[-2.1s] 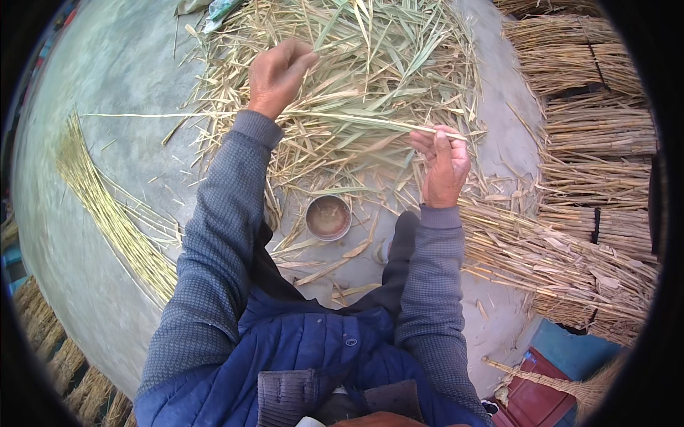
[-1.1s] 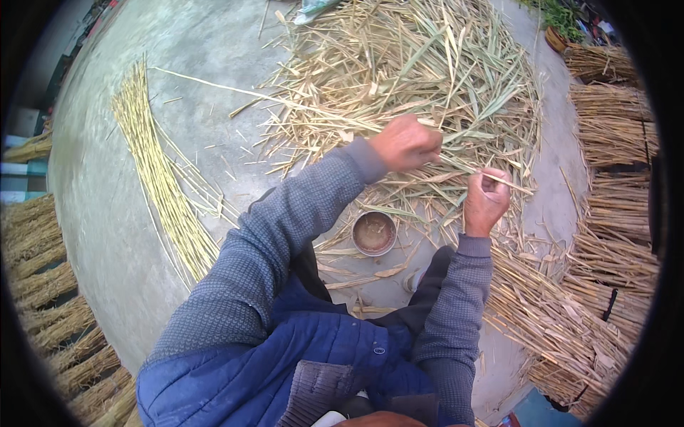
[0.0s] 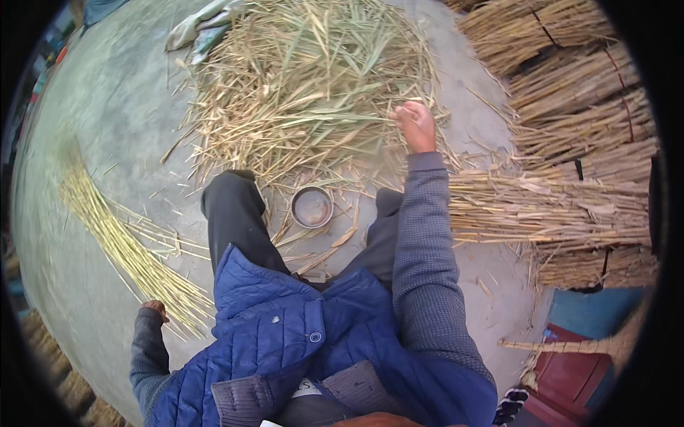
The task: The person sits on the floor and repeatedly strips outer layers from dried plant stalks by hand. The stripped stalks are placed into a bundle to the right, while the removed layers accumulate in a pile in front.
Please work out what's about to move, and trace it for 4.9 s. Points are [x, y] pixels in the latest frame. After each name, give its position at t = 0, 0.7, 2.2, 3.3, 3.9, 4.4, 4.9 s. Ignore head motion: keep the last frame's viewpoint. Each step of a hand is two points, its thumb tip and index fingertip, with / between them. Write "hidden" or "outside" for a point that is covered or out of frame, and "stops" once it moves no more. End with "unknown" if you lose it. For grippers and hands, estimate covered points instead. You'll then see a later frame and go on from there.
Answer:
long dried plant stalk: hidden hidden [551, 202] [431, 96] [415, 97] [412, 96] [422, 100]
left hand: [167, 323]/[161, 315] [254, 158]/[250, 155] [282, 161]/[276, 158] [285, 75]/[283, 79] [285, 100]/[282, 86] [279, 100]/[281, 98] [284, 81]/[278, 74]
right hand: [398, 109]/[404, 103] [493, 226]/[496, 226] [519, 186]/[515, 192] [469, 96]/[461, 111] [451, 89]/[442, 105] [450, 91]/[443, 108] [404, 90]/[397, 99]

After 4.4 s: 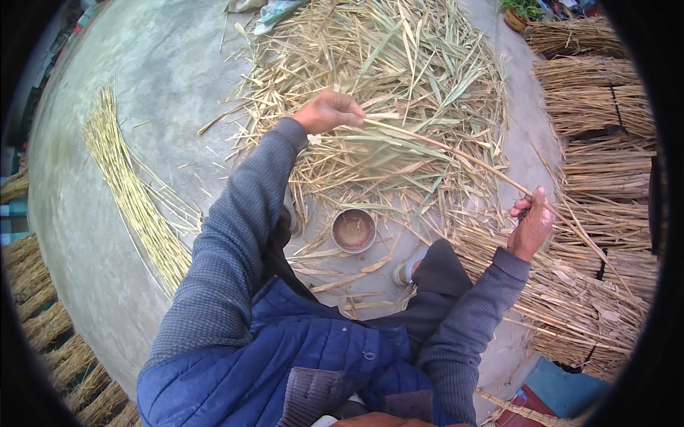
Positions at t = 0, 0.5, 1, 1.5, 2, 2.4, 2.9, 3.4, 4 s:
long dried plant stalk: [508, 179] [516, 190] [503, 188] [494, 186] [488, 178] [497, 178] [487, 175] [474, 170] [470, 164]
left hand: [361, 122]/[361, 118] [377, 108]/[370, 94] [414, 148]/[411, 147] [353, 74]/[349, 73] [400, 142]/[398, 135] [370, 145]/[371, 129] [435, 152]/[432, 146] [358, 100]/[350, 96] [396, 140]/[392, 136]
right hand: [543, 188]/[527, 198] [505, 173]/[492, 175] [478, 168]/[472, 168] [466, 167]/[463, 166] [447, 159]/[447, 156] [503, 174]/[496, 171] [471, 161]/[465, 159] [469, 158]/[461, 160] [469, 152]/[460, 159]

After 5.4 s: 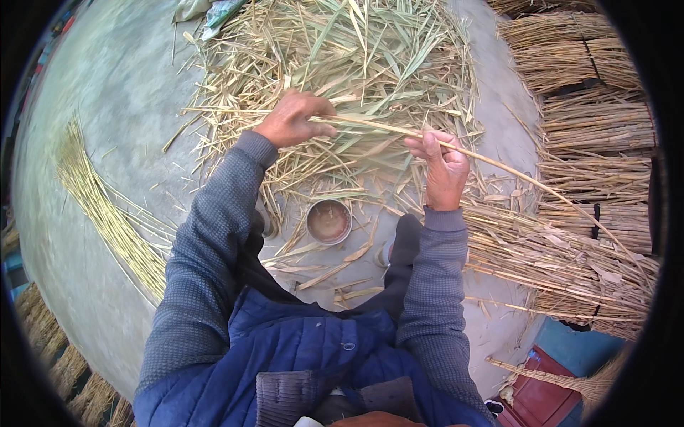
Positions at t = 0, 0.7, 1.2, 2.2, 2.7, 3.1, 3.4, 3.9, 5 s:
long dried plant stalk: [433, 140] [427, 145] [409, 134] [405, 130] [406, 135] [402, 128] [393, 129] [389, 127] [382, 119]
left hand: [332, 131]/[328, 117] [297, 77]/[291, 76] [341, 124]/[338, 120] [322, 116]/[319, 113] [355, 133]/[352, 121] [336, 127]/[333, 117] [363, 130]/[358, 123] [260, 74]/[252, 72] [355, 122]/[344, 115]
right hand: [430, 135]/[426, 132] [418, 137]/[416, 135] [421, 134]/[418, 129] [428, 129]/[425, 128] [395, 125]/[391, 125] [421, 128]/[417, 126] [406, 127]/[402, 127] [422, 127]/[418, 127] [433, 124]/[427, 121]

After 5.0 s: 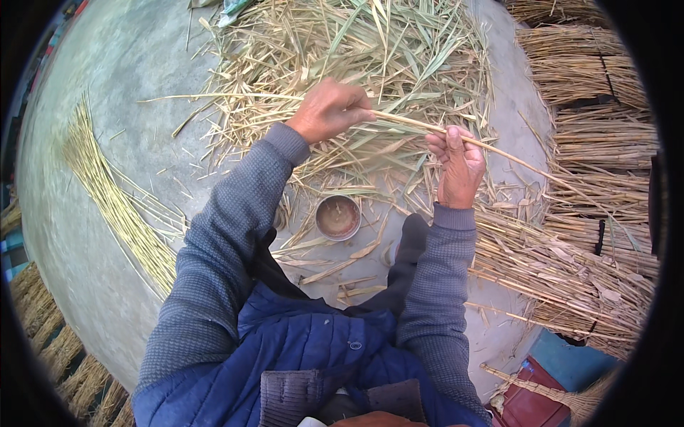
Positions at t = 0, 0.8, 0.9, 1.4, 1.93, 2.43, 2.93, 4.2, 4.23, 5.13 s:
long dried plant stalk: [404, 120] [403, 125] [402, 122] [397, 119] [391, 122] [381, 115] [381, 120] [370, 120] [371, 121] [358, 110]
left hand: [376, 120]/[365, 112] [327, 81]/[318, 66] [362, 109]/[357, 90] [349, 111]/[344, 101] [327, 51]/[323, 48] [366, 119]/[361, 110] [361, 121]/[357, 104] [386, 132]/[383, 115] [387, 130]/[383, 116] [390, 127]/[385, 120]
right hand: [455, 129]/[448, 126] [441, 131]/[437, 129] [433, 127]/[428, 125] [450, 131]/[444, 128] [443, 130]/[436, 131] [439, 126]/[433, 128] [436, 128]/[431, 126] [420, 125]/[415, 124] [420, 125]/[416, 123] [424, 130]/[422, 127]

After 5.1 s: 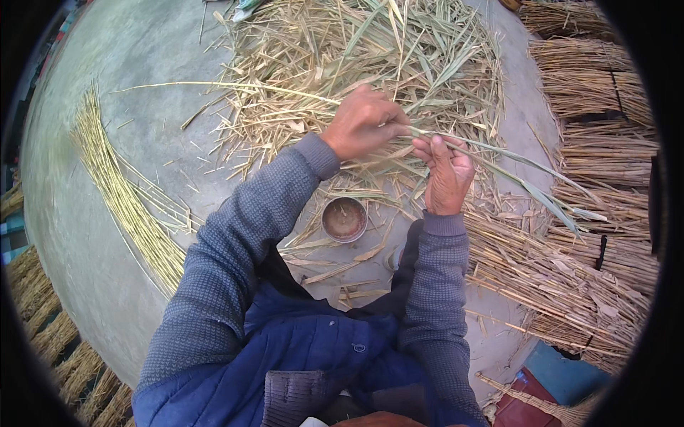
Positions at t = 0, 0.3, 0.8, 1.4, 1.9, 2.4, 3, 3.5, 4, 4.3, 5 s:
long dried plant stalk: [374, 114] [387, 122] [381, 121] [364, 121] [369, 125] [358, 112] [366, 114] [355, 110] [354, 114] [341, 108] [346, 121]
left hand: [405, 133]/[400, 126] [398, 109]/[392, 103] [380, 100]/[373, 90] [368, 123]/[362, 115] [407, 116]/[402, 112] [365, 82]/[356, 67] [379, 121]/[370, 117] [416, 136]/[411, 127] [385, 103]/[376, 89] [391, 121]/[381, 114] [402, 96]/[397, 93]
right hand: [439, 138]/[436, 135] [439, 141]/[437, 139] [444, 141]/[444, 137] [462, 145]/[455, 143] [454, 150]/[448, 144] [458, 147]/[454, 143] [460, 148]/[459, 138] [445, 144]/[445, 140] [442, 141]/[441, 136] [448, 142]/[444, 137] [450, 144]/[443, 139]

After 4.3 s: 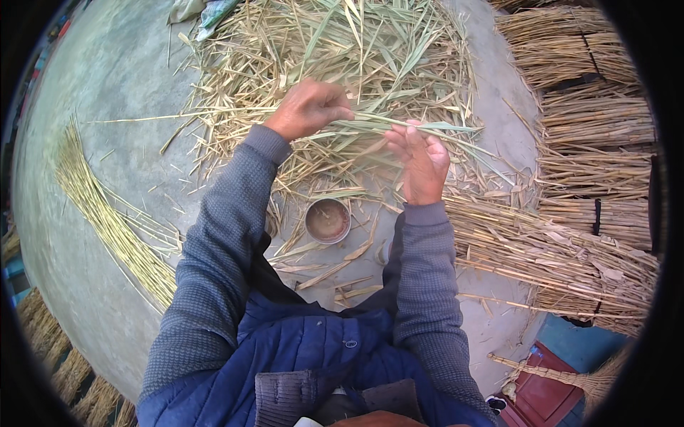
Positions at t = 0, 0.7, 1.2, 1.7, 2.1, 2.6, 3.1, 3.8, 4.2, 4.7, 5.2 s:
long dried plant stalk: [299, 112] [307, 124] [294, 118] [290, 120] [290, 123] [275, 118] [234, 117] [115, 255] hidden hidden hidden
long dried plant stalk: [528, 306] [528, 306] [528, 306] [528, 306] [528, 306] [528, 306] [528, 306] [528, 306] [528, 306] [517, 284] [539, 222]
left hand: [351, 117]/[341, 112] [356, 91]/[351, 88] [368, 123]/[362, 117] [364, 128]/[356, 121] [351, 78]/[346, 77] [347, 126]/[339, 122] [337, 128]/[329, 123] [166, 308]/[163, 305] [182, 292]/[185, 290] [204, 280]/[199, 276] [189, 251]/[187, 247]
right hand: [411, 128]/[408, 124] [414, 131]/[407, 127] [413, 126]/[409, 122] [421, 133]/[416, 126] [421, 135]/[419, 130] [415, 129]/[415, 125] [420, 127]/[424, 125] [483, 158]/[481, 148] [443, 277]/[447, 277] [471, 269]/[473, 269] [503, 204]/[502, 202]

